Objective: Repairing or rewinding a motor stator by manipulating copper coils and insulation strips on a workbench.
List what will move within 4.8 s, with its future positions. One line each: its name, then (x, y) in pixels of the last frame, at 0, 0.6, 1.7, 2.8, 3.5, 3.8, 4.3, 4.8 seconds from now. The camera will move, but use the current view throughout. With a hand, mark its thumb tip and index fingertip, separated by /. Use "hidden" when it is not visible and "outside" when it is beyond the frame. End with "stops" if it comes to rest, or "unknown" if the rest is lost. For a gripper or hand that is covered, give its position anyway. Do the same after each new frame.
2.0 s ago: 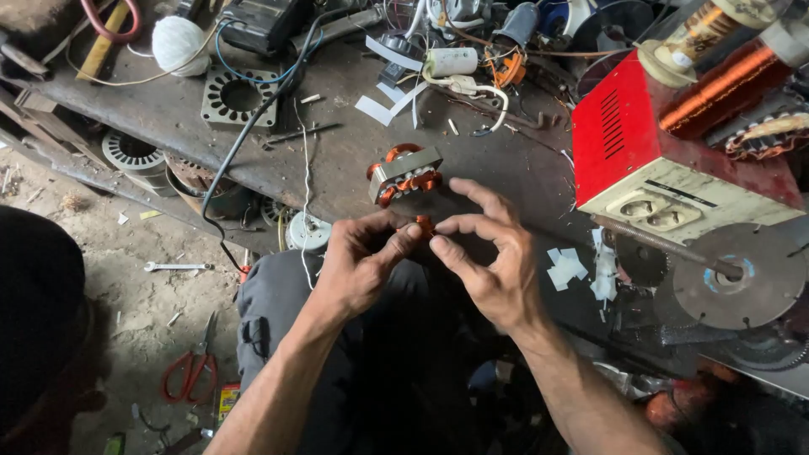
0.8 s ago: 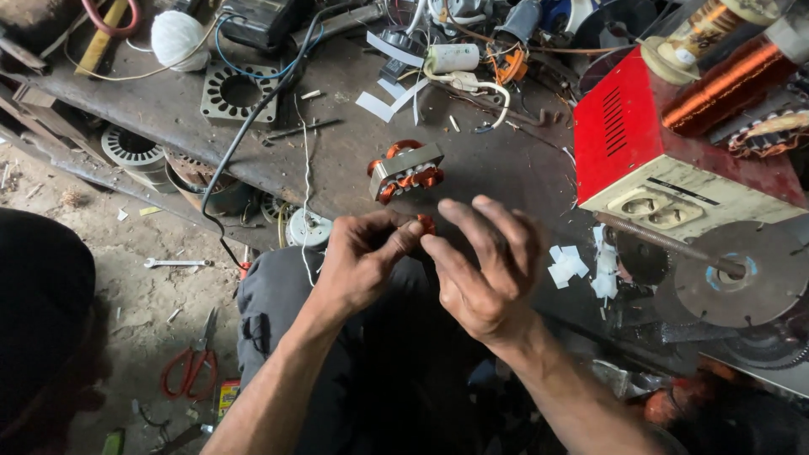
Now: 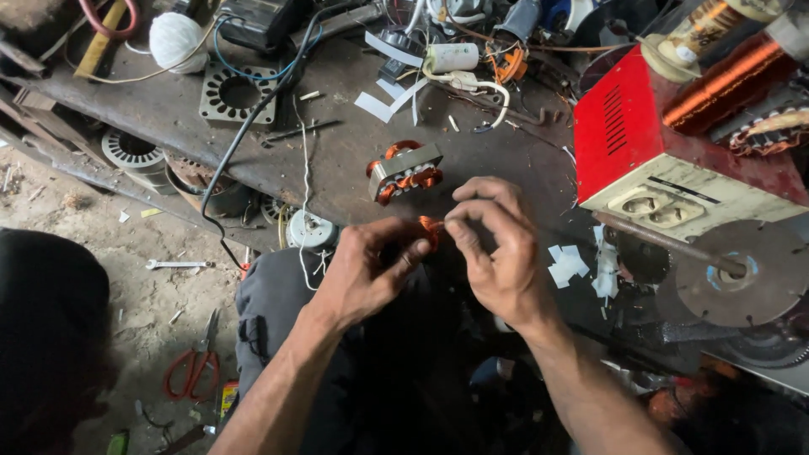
small copper wire coil: (430, 231) (432, 245) (432, 247) (435, 256) (436, 254) (430, 257) (428, 256) (421, 255)
left hand: (424, 248)/(427, 246) (432, 260)/(416, 237) (392, 271)/(388, 245) (412, 245)/(427, 260) (409, 249)/(426, 264) (416, 249)/(424, 268) (416, 250)/(415, 263) (415, 235)/(407, 261)
right hand: (447, 220)/(451, 223) (431, 265)/(427, 229) (451, 268)/(442, 258) (437, 295)/(445, 262) (434, 281)/(421, 258) (433, 283)/(413, 254) (420, 278)/(432, 280) (426, 276)/(445, 277)

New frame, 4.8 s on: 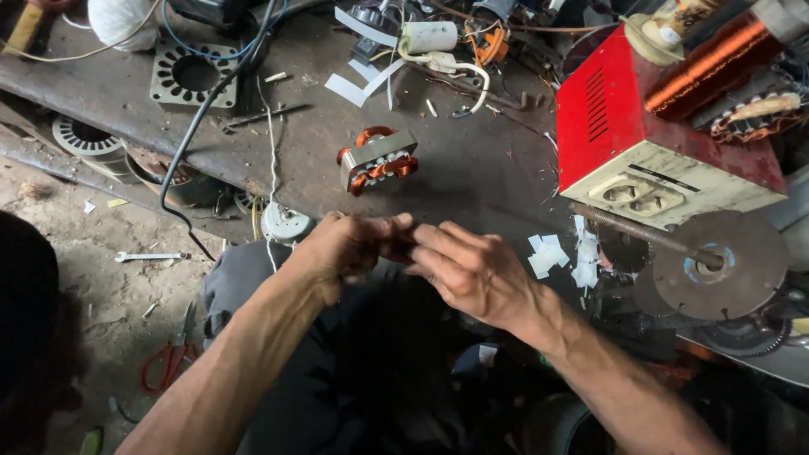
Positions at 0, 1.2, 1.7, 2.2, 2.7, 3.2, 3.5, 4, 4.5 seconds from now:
small copper wire coil: (402, 240) (404, 239) (404, 239) (405, 235) (451, 228) (448, 253) (442, 262) (432, 262) (428, 260)
left hand: (395, 220)/(387, 247) (400, 264)/(378, 247) (394, 258)/(373, 249) (384, 246)/(374, 248) (422, 280)/(419, 261) (445, 277)/(452, 269) (424, 258)/(445, 269) (406, 246)/(423, 266) (404, 250)/(418, 271)
right hand: (407, 262)/(427, 263) (425, 249)/(428, 254) (427, 252)/(429, 255) (440, 242)/(421, 245) (453, 254)/(456, 243) (473, 293)/(459, 267) (464, 288)/(452, 274) (436, 281)/(444, 281) (424, 283)/(430, 278)

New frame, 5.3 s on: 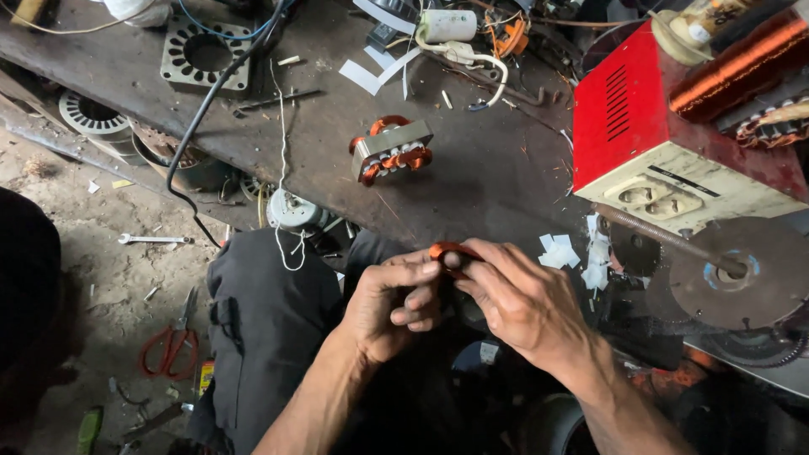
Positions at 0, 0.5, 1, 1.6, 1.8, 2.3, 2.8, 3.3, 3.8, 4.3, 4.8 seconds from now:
small copper wire coil: (453, 257) (455, 262) (413, 250) (393, 227) (391, 228) (418, 199) hidden hidden hidden hidden hidden
motor stator with copper windings: (392, 149) (392, 149) (392, 149) (392, 149) (392, 149) (416, 166) (409, 178) (402, 188) stops
left hand: (437, 258)/(449, 260) (409, 239)/(441, 257) (378, 228)/(399, 259) (385, 203)/(382, 241) (385, 206)/(381, 240) (458, 132)/(434, 158) (461, 171)/(448, 166) (364, 149)/(393, 152) (368, 182)/(401, 179) (360, 182)/(405, 198) (377, 185)/(406, 194)
right hand: (457, 280)/(465, 272) (456, 281)/(465, 274) (423, 267)/(430, 261) (411, 234)/(418, 247) (411, 238)/(415, 247) (416, 223)/(420, 217) (421, 229)/(411, 213) (408, 226)/(417, 225) (414, 231)/(420, 227) (413, 232)/(425, 238) (403, 231)/(414, 209)

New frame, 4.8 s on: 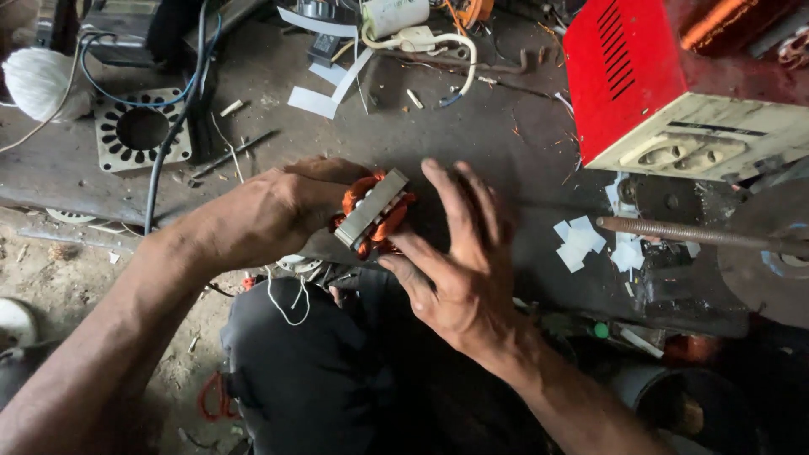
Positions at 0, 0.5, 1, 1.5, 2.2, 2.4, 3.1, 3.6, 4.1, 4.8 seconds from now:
left hand: (339, 213)/(375, 214) (342, 210)/(369, 211) (331, 213)/(360, 197) (330, 205)/(330, 203) (344, 261)/(355, 211) (337, 264)/(363, 202) (326, 224)/(352, 208) (313, 217)/(346, 203) (340, 264)/(342, 221) (310, 222)/(347, 219)
right hand: (383, 257)/(388, 230) (378, 259)/(375, 219) (380, 246)/(374, 214) (386, 247)/(380, 220) (374, 245)/(373, 198) (370, 246)/(371, 202) (377, 243)/(372, 213) (375, 242)/(367, 219) stops

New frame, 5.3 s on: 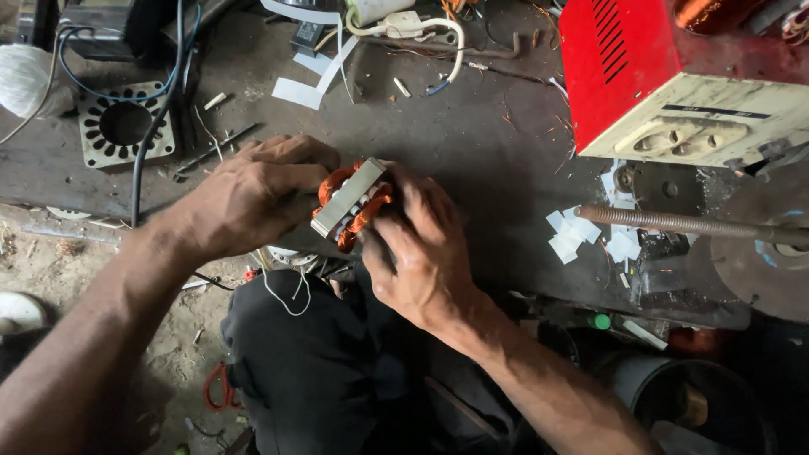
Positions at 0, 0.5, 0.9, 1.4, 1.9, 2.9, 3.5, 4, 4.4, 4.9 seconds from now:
flat wooden stick tool: (463, 407) (463, 407) (469, 377) (478, 337) (490, 284) (443, 243) (438, 224) (437, 231) stops
left hand: (324, 208)/(335, 194) (311, 215)/(335, 196) (312, 210)/(322, 206) (314, 213)/(330, 205) (320, 223)/(336, 206) (321, 221)/(338, 208) (317, 224)/(337, 210) (318, 221)/(338, 205) (321, 226)/(332, 213) (323, 229)/(336, 217)
right hand: (366, 233)/(366, 213) (369, 237)/(366, 215) (424, 319)/(413, 313) (460, 425)/(461, 417) (487, 287)/(478, 281) (416, 245)/(397, 232) (405, 231)/(402, 215) (400, 236)/(394, 221) (402, 233)/(402, 227) (407, 236)/(401, 224)

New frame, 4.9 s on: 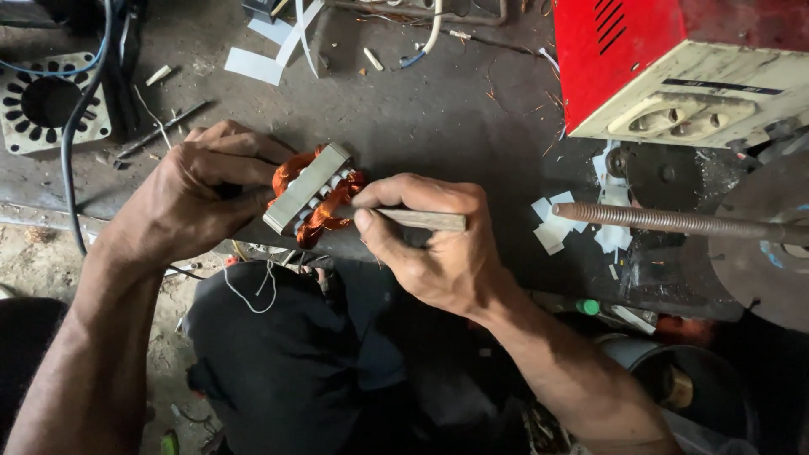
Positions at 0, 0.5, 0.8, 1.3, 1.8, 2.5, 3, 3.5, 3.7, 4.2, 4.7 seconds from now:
flat wooden stick tool: (403, 217) (406, 221) (407, 224) (405, 215) (408, 212) (410, 211) (413, 219) (425, 227) (486, 320) (331, 267) (336, 272)
left hand: (282, 215)/(294, 202) (283, 209)/(293, 201) (280, 212)/(289, 203) (275, 209)/(287, 197) (283, 210)/(295, 196) (258, 230)/(253, 182) (300, 257)/(266, 146) (298, 253)/(273, 153) (299, 257)/(272, 153) (299, 253)/(274, 156) (298, 248)/(271, 159)
right hand: (365, 224)/(359, 210) (368, 226)/(364, 215) (368, 228)/(364, 216) (364, 222)/(360, 211) (366, 219)/(360, 206) (373, 219)/(366, 206) (371, 223)/(366, 215) (404, 231)/(389, 221) (422, 307)/(395, 301) (335, 230)/(331, 227) (337, 234)/(331, 228)

